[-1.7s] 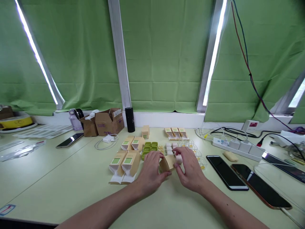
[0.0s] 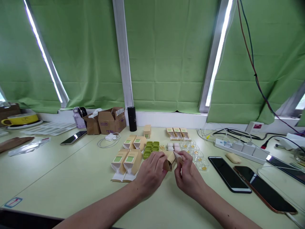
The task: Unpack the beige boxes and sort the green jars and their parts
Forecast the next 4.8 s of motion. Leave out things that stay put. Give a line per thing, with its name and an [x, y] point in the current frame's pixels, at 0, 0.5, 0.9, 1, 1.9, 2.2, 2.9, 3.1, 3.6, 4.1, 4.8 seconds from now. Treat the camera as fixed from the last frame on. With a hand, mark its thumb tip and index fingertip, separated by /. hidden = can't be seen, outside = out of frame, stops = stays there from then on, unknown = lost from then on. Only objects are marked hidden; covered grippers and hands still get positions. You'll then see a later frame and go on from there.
small beige carton: [168, 160] [166, 158] [165, 158] [164, 158] [163, 157] [164, 158] [163, 157] [162, 156] [162, 155] [154, 151] [152, 148]
clear jar with green lid: hidden hidden [166, 158] [166, 158] [165, 157] [167, 158] [171, 156] [175, 157] [169, 169] [173, 175] [171, 169]
left hand: [164, 167]/[169, 158] [163, 165]/[167, 157] [162, 165]/[167, 151] [162, 165]/[167, 150] [160, 163]/[163, 147] [162, 163]/[167, 149] [162, 162]/[166, 148] [161, 160]/[166, 147] [161, 161]/[170, 151] [153, 153]/[160, 142] [154, 152]/[153, 137]
right hand: [178, 166]/[177, 153] [178, 168]/[170, 161] [181, 160]/[173, 154] [182, 158]/[175, 152] [174, 163]/[169, 159] [172, 161]/[169, 158] [177, 153]/[177, 156] [182, 150]/[182, 154] [172, 159]/[176, 163] [176, 169]/[177, 173] [173, 159]/[173, 162]

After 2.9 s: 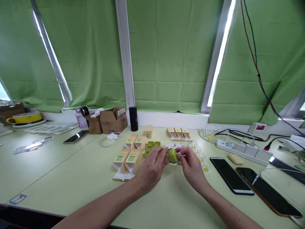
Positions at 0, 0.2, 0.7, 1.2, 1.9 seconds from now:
small beige carton: [165, 156] [164, 155] [164, 155] [156, 150] [154, 148]
clear jar with green lid: [172, 156] [177, 157] [171, 168] [175, 175] [173, 169]
left hand: [163, 161]/[168, 148] [162, 160]/[167, 146] [163, 161]/[171, 151] [154, 153]/[161, 141] [155, 151]/[155, 136]
right hand: [179, 153]/[179, 156] [183, 150]/[183, 154] [174, 158]/[178, 163] [178, 169]/[179, 173] [174, 159]/[175, 162]

